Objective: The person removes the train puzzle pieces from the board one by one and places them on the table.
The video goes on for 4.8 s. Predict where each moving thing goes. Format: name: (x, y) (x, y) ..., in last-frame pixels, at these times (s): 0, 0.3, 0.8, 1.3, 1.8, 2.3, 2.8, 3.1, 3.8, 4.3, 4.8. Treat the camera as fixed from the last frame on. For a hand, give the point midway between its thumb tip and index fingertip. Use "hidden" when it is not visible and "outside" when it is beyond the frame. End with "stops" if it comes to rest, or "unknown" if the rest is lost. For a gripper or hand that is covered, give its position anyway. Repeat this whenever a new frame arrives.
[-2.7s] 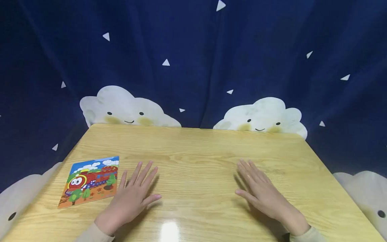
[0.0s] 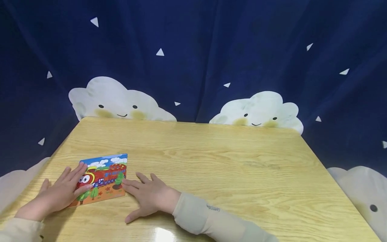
train puzzle board: (100, 179) (112, 179) (135, 178) (155, 179) (176, 180) (191, 180) (197, 180) stops
puzzle piece with cloud and red train roof: (118, 163) (118, 163) (118, 163) (118, 163) (118, 163) (118, 163) (118, 163) (118, 163) (118, 163) (208, 165) (208, 164)
left hand: (92, 172) (103, 174) (125, 175) (146, 176) unknown
right hand: (125, 202) (135, 203) (158, 203) (181, 204) (203, 205) (216, 206) (223, 207) (223, 204) (216, 167) (216, 165) (211, 164)

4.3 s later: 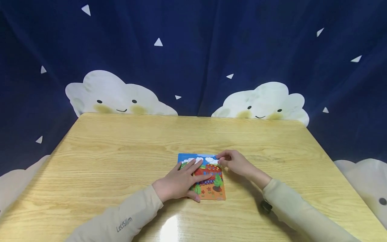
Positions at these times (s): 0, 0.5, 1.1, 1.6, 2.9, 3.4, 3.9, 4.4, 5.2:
puzzle piece with cloud and red train roof: (212, 163) (212, 161) (223, 161) (262, 159) (280, 162) stops
right hand: (219, 160) (215, 159) (224, 159) (261, 158) (279, 161) (229, 155) (211, 156) (208, 156) (202, 162)

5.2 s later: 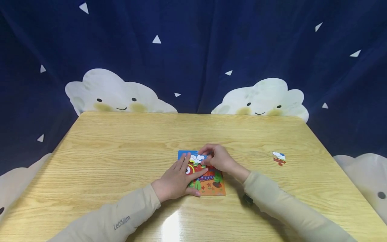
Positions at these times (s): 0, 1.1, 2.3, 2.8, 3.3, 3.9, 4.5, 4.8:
puzzle piece with cloud and blue sky: (198, 159) (217, 158) (257, 152) (258, 153) stops
right hand: (201, 158) (224, 157) (260, 151) (261, 152) (261, 152) (227, 149) (195, 156) (194, 155)

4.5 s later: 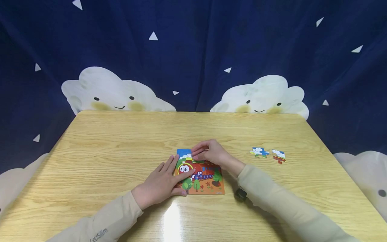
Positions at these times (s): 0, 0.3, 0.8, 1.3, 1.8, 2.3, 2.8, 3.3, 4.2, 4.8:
puzzle piece with sky and yellow chimney: (185, 156) (185, 156) (185, 156) (186, 157) (206, 153) (229, 151) (240, 149) (242, 152) stops
right hand: (194, 155) (193, 154) (189, 155) (187, 155) (207, 152) (230, 149) (242, 147) (243, 150) (217, 167) (218, 169)

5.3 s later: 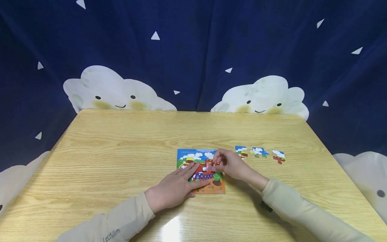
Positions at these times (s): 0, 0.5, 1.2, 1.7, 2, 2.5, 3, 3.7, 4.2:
puzzle piece with red carriage and blue windows: (211, 167) (213, 165) (251, 168) (273, 167) (279, 167) (279, 171) stops
right hand: (215, 166) (217, 165) (252, 167) (275, 167) (282, 167) (283, 168) (280, 165) (216, 164) (207, 163)

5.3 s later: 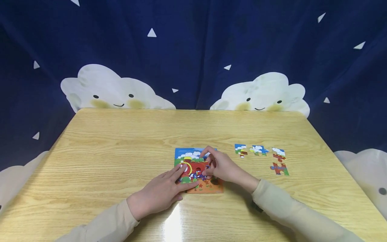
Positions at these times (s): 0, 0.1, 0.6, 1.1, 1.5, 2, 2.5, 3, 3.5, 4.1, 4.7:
puzzle piece with red train body and wheels: (199, 170) (204, 169) (238, 165) (258, 164) (262, 167) stops
left hand: (192, 189) (192, 189) (193, 189) (192, 190) (192, 190) (192, 189) (193, 187) (192, 188) (186, 192) stops
right hand: (203, 166) (208, 165) (239, 161) (258, 161) (263, 164) (263, 164) (230, 158) (197, 161) (198, 161) (192, 163) (189, 165)

